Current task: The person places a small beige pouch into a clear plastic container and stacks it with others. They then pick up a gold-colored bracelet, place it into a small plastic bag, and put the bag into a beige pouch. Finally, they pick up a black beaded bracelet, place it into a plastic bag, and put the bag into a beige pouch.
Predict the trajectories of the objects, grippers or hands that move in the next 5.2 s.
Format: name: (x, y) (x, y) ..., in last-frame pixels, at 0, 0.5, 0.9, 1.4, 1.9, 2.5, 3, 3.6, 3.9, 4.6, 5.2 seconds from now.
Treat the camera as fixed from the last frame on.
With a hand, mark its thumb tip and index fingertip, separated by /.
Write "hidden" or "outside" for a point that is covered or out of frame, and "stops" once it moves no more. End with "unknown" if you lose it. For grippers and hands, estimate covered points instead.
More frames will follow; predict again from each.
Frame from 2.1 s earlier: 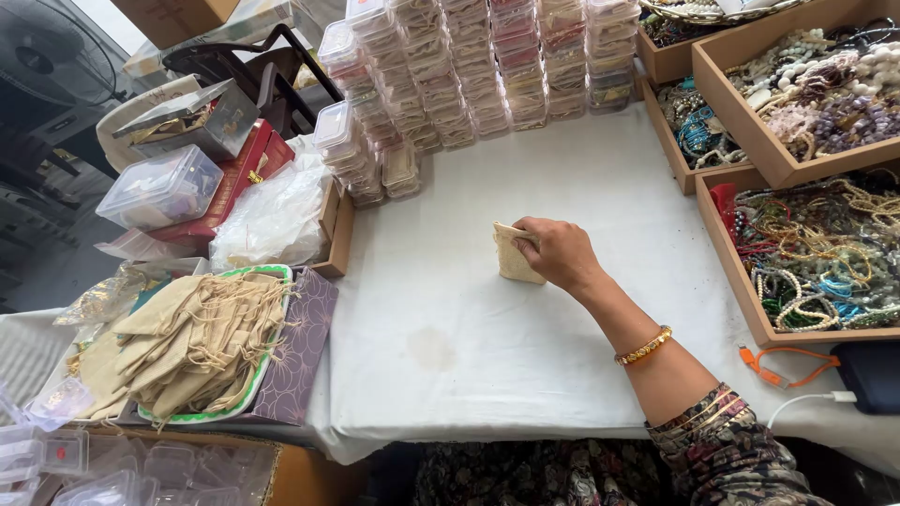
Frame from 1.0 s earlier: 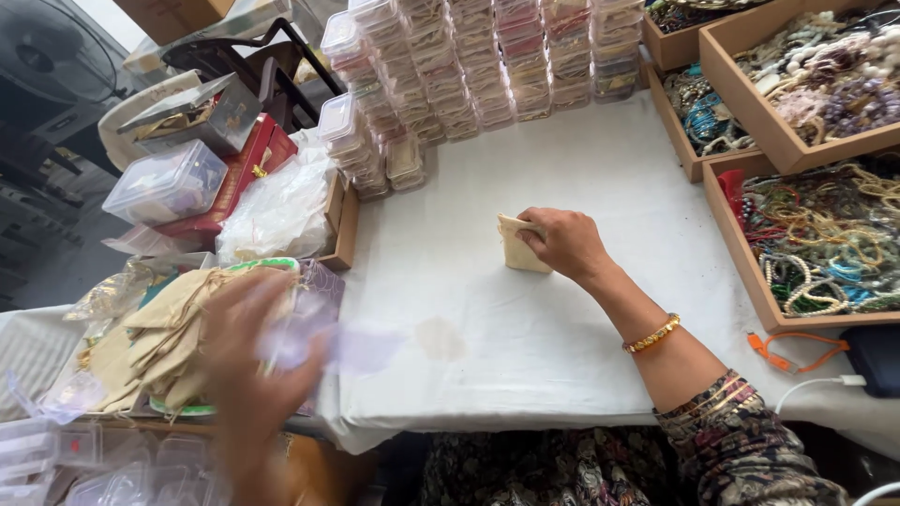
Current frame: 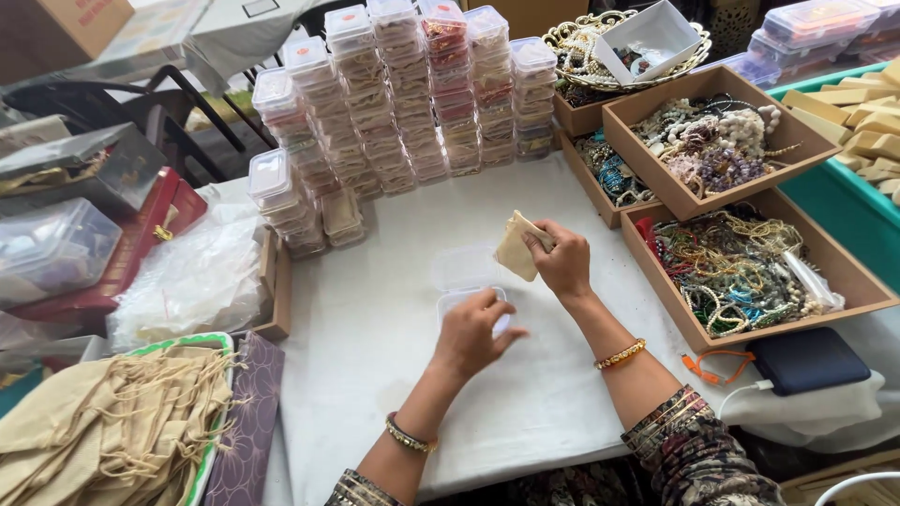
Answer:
small beige pouch: (519, 247) (487, 239) (464, 307) (472, 324) (476, 337) (477, 340) (480, 341) (483, 337) (484, 339) (484, 327) (481, 305)
clear plastic container with hinged lid: (471, 298) (457, 306) (453, 311) (459, 321) (461, 318) (459, 320) (462, 320) (465, 315) (466, 318) (472, 310) (468, 291)
left hand: (521, 329)/(507, 309) (444, 293)/(446, 270) (448, 294)/(450, 282) (455, 303)/(461, 302) (461, 338)/(463, 315) (454, 343)/(470, 317) (456, 339)/(475, 322) (462, 340)/(481, 323) (465, 338)/(479, 322) (465, 316)/(471, 307) (457, 310)/(446, 261)
right hand: (524, 232)/(530, 225) (500, 249)/(510, 217) (468, 308)/(470, 288) (482, 321)/(479, 301) (482, 333)/(469, 319) (492, 341)/(494, 335) (488, 333)/(490, 322) (489, 352)/(494, 330) (491, 375)/(499, 338) (494, 352)/(499, 326) (505, 327)/(508, 275)

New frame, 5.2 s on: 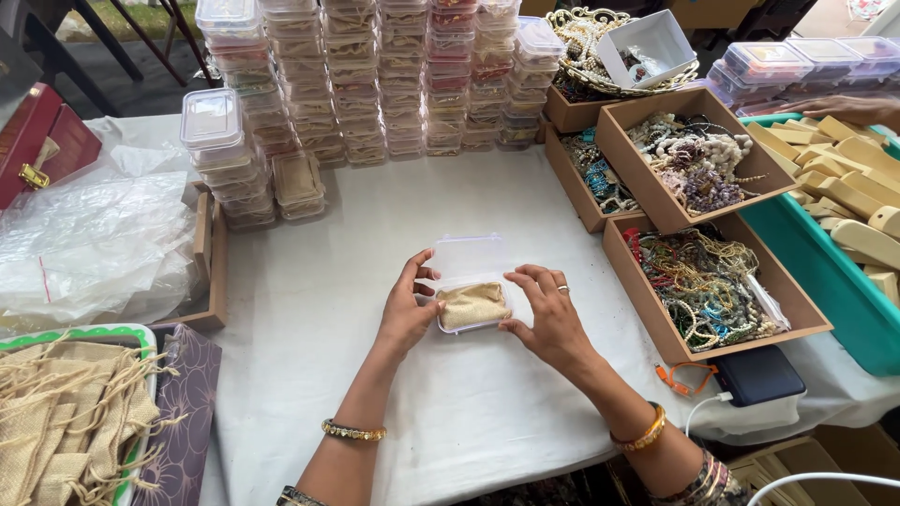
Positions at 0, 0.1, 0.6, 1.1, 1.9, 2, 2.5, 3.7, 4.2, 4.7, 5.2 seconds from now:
small beige pouch: (472, 305) (472, 304) (471, 322) (481, 316) (451, 285) (406, 239) hidden hidden hidden hidden hidden
clear plastic container with hinged lid: (471, 292) (471, 291) (473, 312) (484, 310) (457, 282) (412, 236) (306, 170) (300, 178) stops
gold-colored beaded bracelet: hidden hidden hidden hidden hidden hidden hidden hidden (735, 244) (628, 217) (454, 331)
left hand: (443, 308)/(434, 252) (444, 308)/(435, 253) (426, 296)/(445, 296) (475, 350)/(463, 318) (447, 312)/(436, 277) (410, 266)/(391, 238) (329, 190)/(293, 173) (463, 350)/(464, 303) (464, 330)/(464, 293) (453, 287)/(474, 283) (457, 295)/(461, 320)
right hand: (498, 330)/(507, 276) (499, 328)/(504, 274) (508, 333)/(496, 281) (510, 332)/(498, 294) (501, 331)/(490, 283) (501, 328)/(489, 283) (500, 330)/(490, 305) (734, 228)/(718, 222) (761, 230)/(745, 223) (653, 206)/(638, 190) (727, 210)/(706, 206)

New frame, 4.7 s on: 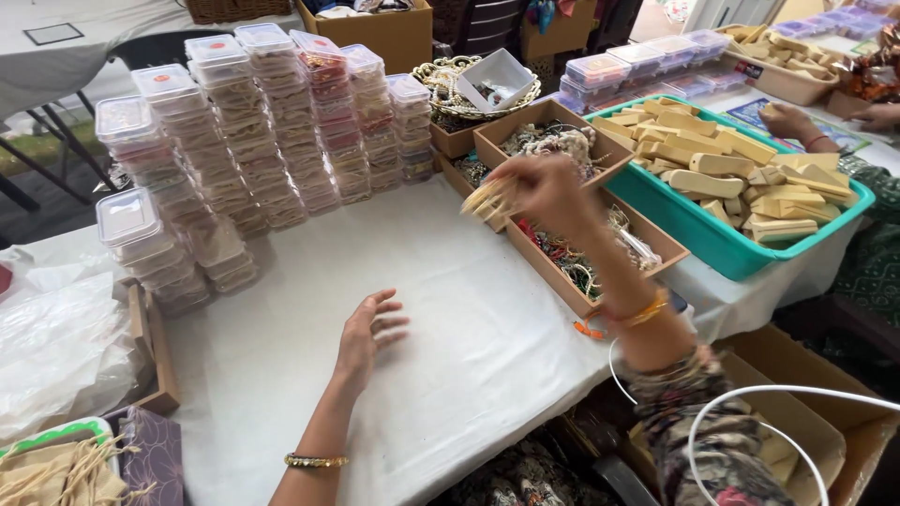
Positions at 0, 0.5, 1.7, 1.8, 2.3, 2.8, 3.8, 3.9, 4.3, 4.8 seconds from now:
gold-colored beaded bracelet: (491, 201) (391, 342) (504, 227) (440, 291) (363, 342) (340, 328) (403, 348) (404, 348) (401, 320) (396, 348)
left hand: (378, 302)/(399, 296) (387, 310)/(397, 330) (403, 316)/(415, 320) (387, 312)/(415, 320) (337, 303)/(362, 329) (318, 299)/(338, 311) (387, 336)/(414, 295) (389, 338)/(413, 293) (374, 323)/(381, 304) (370, 337)/(393, 325)
right hand: (505, 188)/(490, 179) (576, 180)/(560, 181) (541, 126)/(535, 132) (480, 172)/(474, 177) (381, 295)/(372, 292) (382, 332)/(369, 330) (388, 313)/(370, 327) (388, 313)/(367, 324) (402, 295)/(385, 304) (394, 319)/(371, 306)

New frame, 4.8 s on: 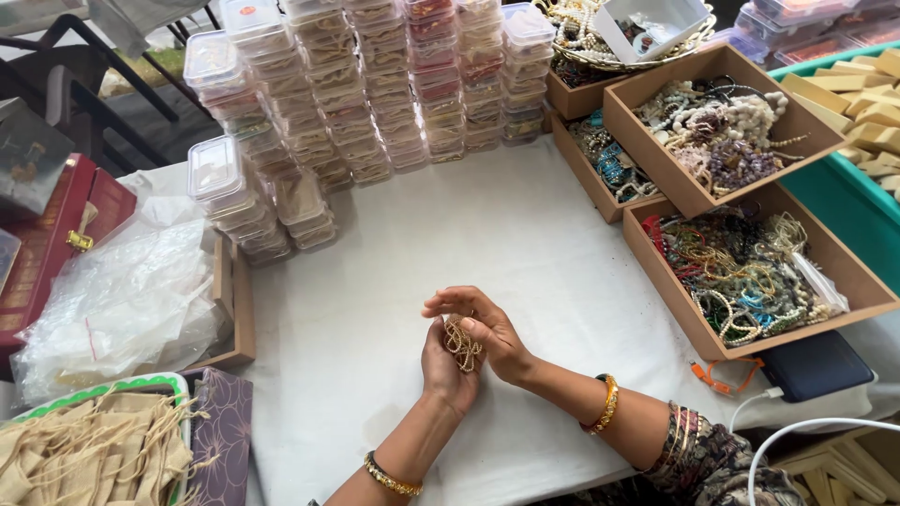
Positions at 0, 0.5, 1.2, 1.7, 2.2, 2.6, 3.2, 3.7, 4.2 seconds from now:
gold-colored beaded bracelet: (461, 344) (435, 331) hidden hidden (500, 397) (497, 358) (509, 312) (539, 289) (522, 299)
small clear plastic bag: hidden hidden hidden hidden hidden hidden (350, 248) (431, 307) (441, 303)
left hand: (436, 320)/(462, 311) (419, 295)/(434, 314) (487, 318)/(491, 302) (506, 315)/(479, 294) (491, 360)/(478, 300) (170, 289)/(162, 261) (366, 281)/(366, 286) (469, 332)/(473, 330) (420, 308)/(421, 311)
right hand: (463, 322)/(439, 300) (467, 308)/(439, 306) (468, 310)/(433, 320) (483, 314)/(456, 324) (470, 338)/(474, 362) (471, 327)/(497, 346) (496, 278)/(510, 300) (528, 253)/(541, 278) (503, 268)/(496, 277)

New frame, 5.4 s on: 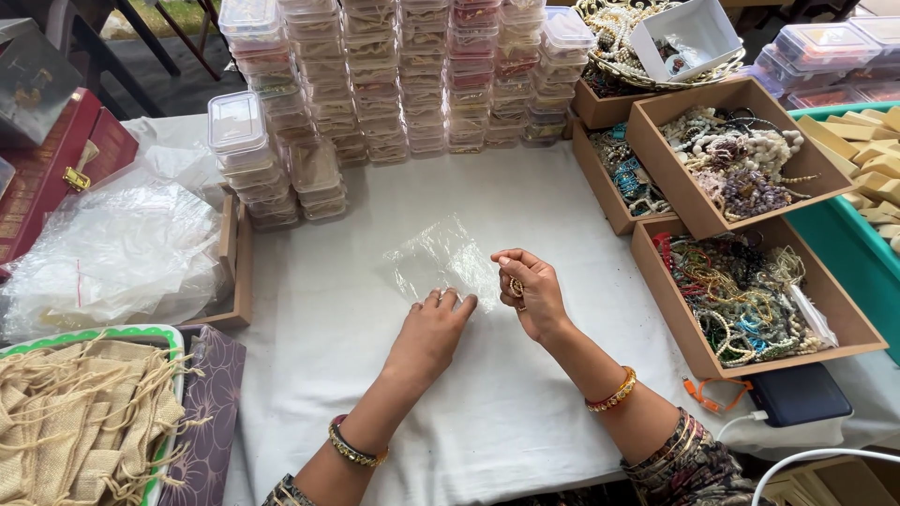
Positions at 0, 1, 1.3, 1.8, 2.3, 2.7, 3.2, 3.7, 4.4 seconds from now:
gold-colored beaded bracelet: (516, 291) (510, 298) (508, 300) (483, 318) (455, 310) (454, 306) (449, 284) (447, 288) (467, 287)
small clear plastic bag: (443, 264) (439, 294) (436, 297) (442, 307) (454, 319) (449, 315) (450, 272) (439, 249) (448, 274)
left hand: (442, 331)/(466, 299) (483, 319)/(477, 324) (485, 317)/(471, 327) (464, 295)/(470, 306) (440, 288)/(443, 304) (433, 283)/(435, 300) (364, 268)/(421, 251) (417, 269)/(428, 267) (418, 268)/(416, 267)
right hand: (503, 259)/(496, 261) (488, 287)/(480, 283) (490, 286)/(483, 281) (496, 299)/(484, 277) (487, 313)/(460, 299) (467, 321)/(476, 295) (499, 271)/(497, 272) (480, 280)/(480, 264) (483, 274)/(478, 273)

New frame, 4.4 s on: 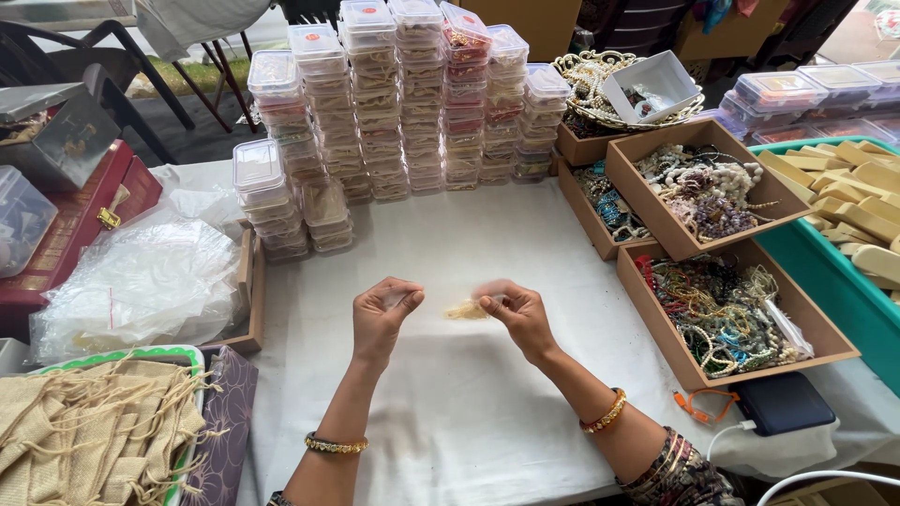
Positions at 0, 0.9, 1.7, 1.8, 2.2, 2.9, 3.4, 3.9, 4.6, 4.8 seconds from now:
gold-colored beaded bracelet: (468, 309) (466, 326) (459, 302) (458, 299) (453, 307) (448, 306) (459, 309) (454, 309) (455, 310) (451, 300)
small clear plastic bag: (450, 298) (455, 330) (447, 327) (451, 314) (462, 324) (451, 313) (459, 319) (456, 316) (457, 317) (453, 305)
left hand: (423, 292)/(422, 291) (424, 321)/(414, 333) (431, 326)/(436, 301) (428, 312)/(438, 299) (443, 337)/(449, 314) (444, 324)/(437, 331) (454, 328)/(440, 277) (455, 322)/(430, 273) (453, 312)/(452, 290) (445, 304)/(442, 290)
right hand: (483, 298)/(478, 297) (482, 318)/(487, 324) (452, 353)/(449, 327) (464, 330)/(462, 319) (472, 330)/(473, 321) (465, 323)/(478, 328) (466, 323)/(483, 312) (464, 330)/(468, 288) (471, 313)/(476, 307) (465, 317)/(468, 285)

